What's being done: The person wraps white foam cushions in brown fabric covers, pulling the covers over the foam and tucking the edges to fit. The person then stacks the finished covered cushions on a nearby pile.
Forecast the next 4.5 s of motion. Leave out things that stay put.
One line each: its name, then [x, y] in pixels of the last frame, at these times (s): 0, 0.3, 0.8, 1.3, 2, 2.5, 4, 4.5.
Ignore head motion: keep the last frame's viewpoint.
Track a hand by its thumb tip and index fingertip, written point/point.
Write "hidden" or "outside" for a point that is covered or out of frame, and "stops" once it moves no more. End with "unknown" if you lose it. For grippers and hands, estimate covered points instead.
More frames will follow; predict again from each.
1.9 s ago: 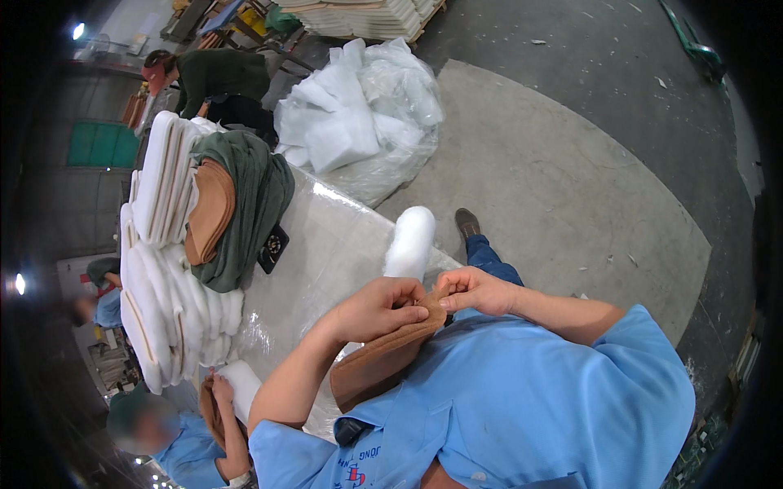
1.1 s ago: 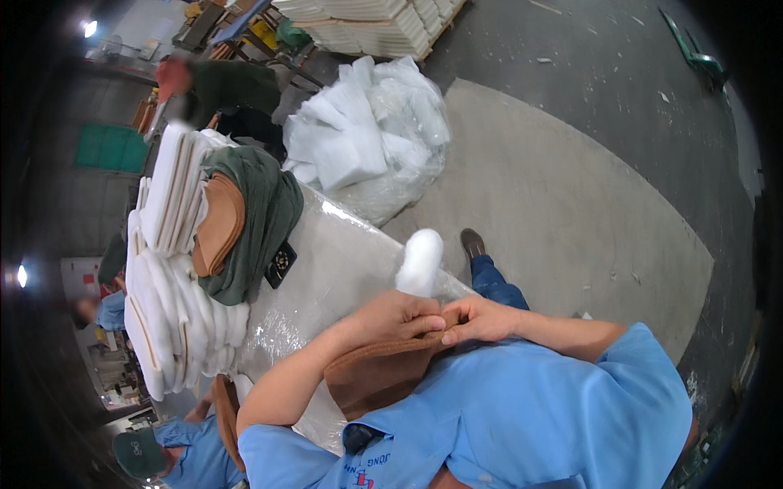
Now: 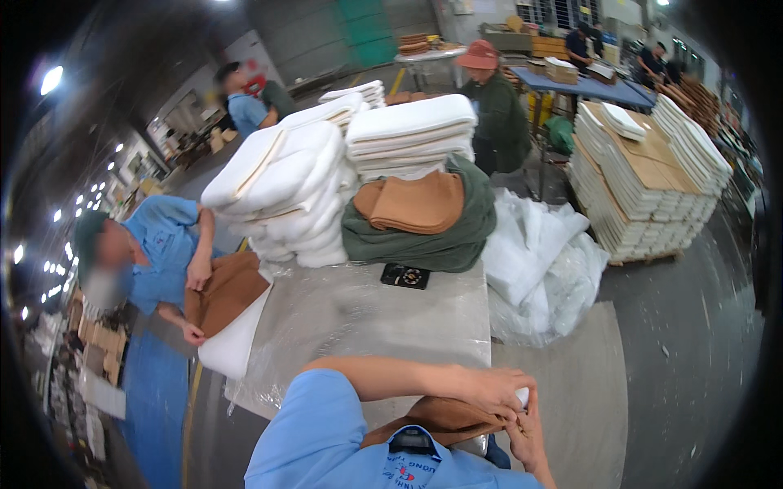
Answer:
brown fabric cushion cover: [447, 418] [455, 420] [449, 431] [454, 435] [443, 431] [444, 423] [463, 410] [466, 425]
left hand: [510, 425]/[508, 416] [518, 413]/[515, 407] [509, 408]/[506, 403] [516, 425]/[515, 419] [515, 424]/[511, 412] [519, 426]/[525, 421] [528, 396]/[515, 399] [533, 408]/[525, 404]
right hand: [506, 416]/[501, 407] [517, 409]/[509, 397] [507, 410]/[508, 392] [516, 422]/[519, 405] [517, 417]/[516, 404] [520, 418]/[516, 407] [528, 402]/[520, 403] [525, 395]/[509, 391]

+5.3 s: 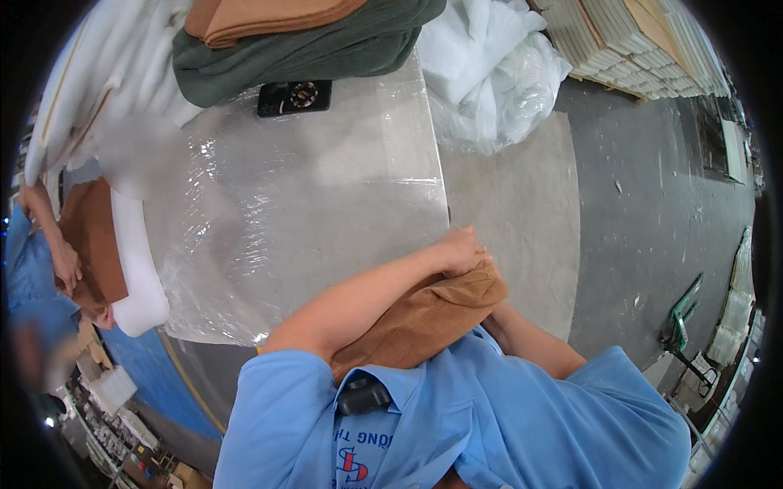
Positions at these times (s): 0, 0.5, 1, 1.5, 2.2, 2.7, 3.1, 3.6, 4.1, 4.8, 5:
brown fabric cushion cover: [422, 322] [429, 323] [405, 332] [408, 322] [385, 325] [352, 346] [344, 322] [397, 318] [384, 303] [400, 281] [404, 276]
white foam cushion: hidden hidden [448, 245] [458, 245] [469, 233] [322, 335] [304, 287] [262, 123] [344, 82] [450, 174] [455, 176]
left hand: [492, 255]/[478, 258] [483, 255]/[468, 253] [416, 268]/[401, 274] [409, 245]/[398, 248] [357, 301]/[349, 294] [328, 356]/[329, 353] [317, 346]/[312, 322] [296, 300]/[305, 277] [342, 195]/[334, 189] [406, 243]/[422, 248] [408, 231]/[422, 238]
right hand: [484, 246]/[457, 243] [478, 251]/[458, 249] [477, 241]/[452, 250] [478, 236]/[444, 244] [480, 239]/[453, 247] [445, 336]/[422, 289] [379, 345]/[354, 315] [436, 336]/[454, 278] [407, 338]/[438, 288] [470, 277]/[459, 270] [487, 237]/[474, 235]

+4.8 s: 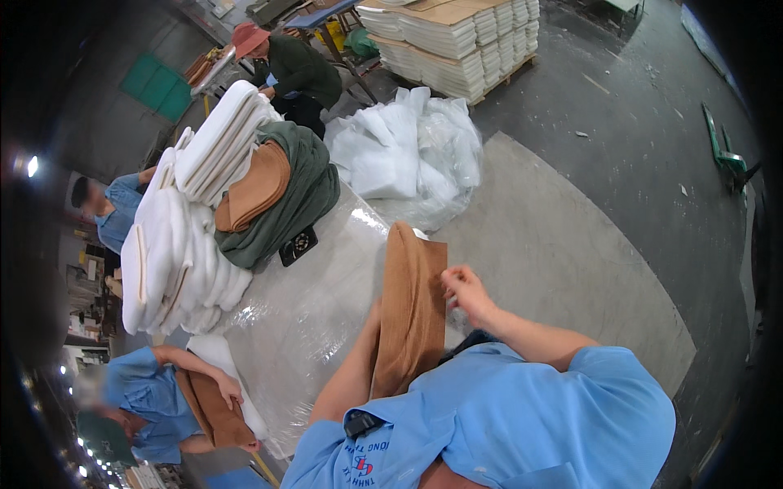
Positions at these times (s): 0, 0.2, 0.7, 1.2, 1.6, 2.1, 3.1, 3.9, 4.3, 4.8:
brown fabric cushion cover: [410, 312] [412, 308] [436, 298] [441, 289] [443, 288] [446, 293] [435, 296] [426, 303] stops
white foam cushion: [420, 235] [424, 234] [478, 329] [433, 252] [437, 249] [435, 262] [437, 243] stops
left hand: [399, 285]/[415, 284] [397, 278]/[412, 278] [404, 264]/[404, 262] [414, 262]/[414, 265] [411, 261]/[409, 261] [415, 263]/[411, 264] [422, 258]/[430, 262] [413, 273]/[423, 279] [412, 271]/[418, 266] [415, 268]/[426, 269]
right hand: [441, 272]/[440, 277] [448, 245]/[448, 254] [451, 246]/[444, 253] [413, 235]/[424, 237] [420, 241]/[434, 245] [420, 253]/[425, 252] [453, 230]/[436, 245] [452, 229]/[434, 245] [447, 233]/[432, 247] [444, 235]/[432, 250]

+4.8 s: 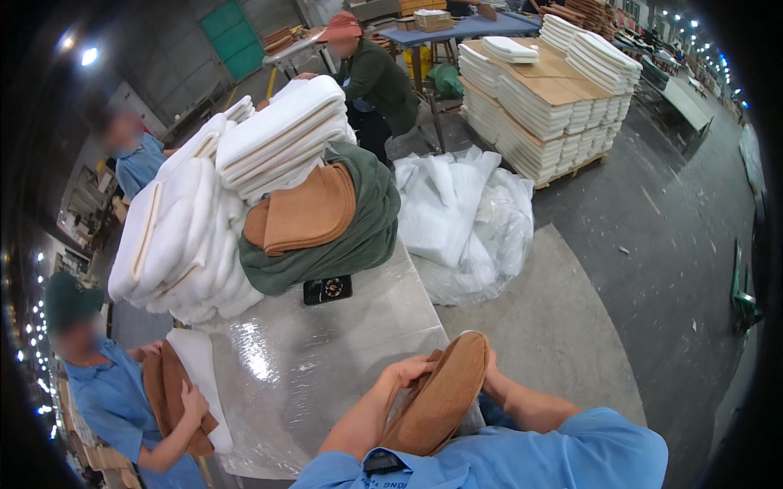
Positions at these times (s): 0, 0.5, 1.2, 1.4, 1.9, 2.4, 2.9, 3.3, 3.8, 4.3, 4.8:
brown fabric cushion cover: [439, 395] [448, 396] [451, 400] [451, 400] [471, 400] [481, 403] [476, 408] [473, 404] [477, 409] [481, 407] [485, 416]
white foam cushion: [469, 334] [476, 332] [473, 338] [475, 335] [478, 340] [485, 345] [489, 348] [491, 341] [498, 349] [485, 346] [491, 351]
left hand: [448, 365]/[455, 365] [455, 353]/[455, 361] [451, 358]/[452, 362] [450, 356]/[448, 364] [458, 353]/[459, 361] [462, 349]/[463, 359] [470, 342]/[469, 357] [471, 341]/[464, 358] [482, 341]/[471, 356] [487, 345]/[476, 352] [493, 351]/[484, 357]
right hand: [481, 333]/[463, 341] [496, 332]/[470, 336] [494, 340]/[472, 346] [502, 335]/[474, 342] [505, 335]/[469, 346] [504, 349]/[471, 362] [504, 358]/[471, 365] [500, 346]/[472, 347] [491, 369]/[471, 374] [498, 338]/[496, 339] [499, 345]/[502, 351]

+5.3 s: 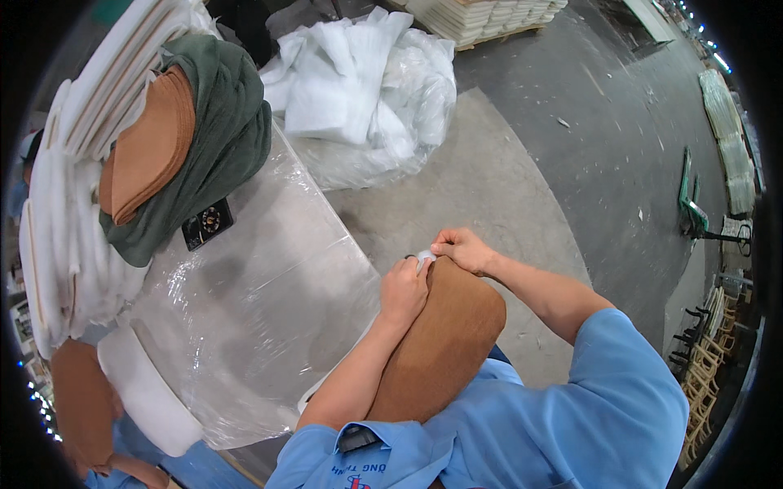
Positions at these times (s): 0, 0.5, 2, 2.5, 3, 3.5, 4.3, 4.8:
brown fabric cushion cover: [440, 342] [448, 338] [443, 326] [445, 326] [439, 326] [414, 324] [398, 340] [321, 331]
white foam cushion: [425, 257] [415, 264] hidden hidden hidden hidden [302, 379] [208, 316]
left hand: [428, 259]/[416, 272] [415, 257]/[409, 276] [418, 253]/[418, 271] [422, 256]/[419, 272] [418, 254]/[414, 276] [409, 251]/[406, 272] [305, 399]/[300, 386] [302, 405]/[281, 380]
right hand: [430, 246]/[435, 254] [411, 263]/[416, 268] [441, 227]/[436, 243] [459, 227]/[444, 252] [471, 206]/[462, 240] [443, 215]/[435, 241] [422, 256]/[427, 260] [408, 245]/[404, 248]

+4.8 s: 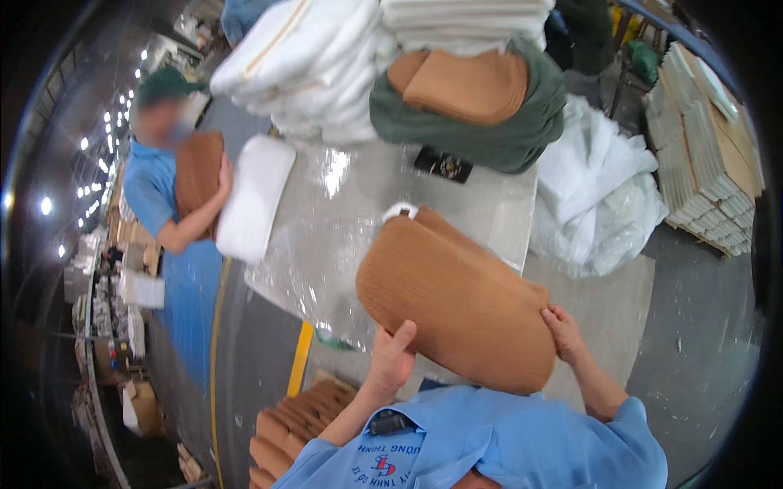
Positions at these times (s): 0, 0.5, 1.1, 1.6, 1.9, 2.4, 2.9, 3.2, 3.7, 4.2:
brown fabric cushion cover: [455, 300] [444, 269] [464, 331] [469, 331] [463, 325] [466, 328] [471, 333] [471, 346] [472, 360] [475, 379]
white foam cushion: [399, 213] [537, 205] [533, 344] [527, 340] [515, 341] [516, 342] hidden hidden hidden hidden
left hand: [410, 323]/[405, 297] [405, 296]/[406, 261] [429, 339]/[470, 293] [542, 351]/[539, 342] [518, 342]/[518, 332] [519, 344]/[516, 334] [532, 341]/[523, 337] [530, 343]/[520, 342] [534, 343]/[523, 340] [525, 348]/[516, 348]
right hand: [543, 310]/[536, 310] [497, 308]/[518, 287] [499, 346]/[498, 342] [507, 345]/[504, 336] [509, 344]/[503, 335] [516, 345]/[507, 337] [523, 349]/[517, 343] [524, 350]/[519, 347] [525, 352]/[521, 345] [510, 348]/[507, 345]

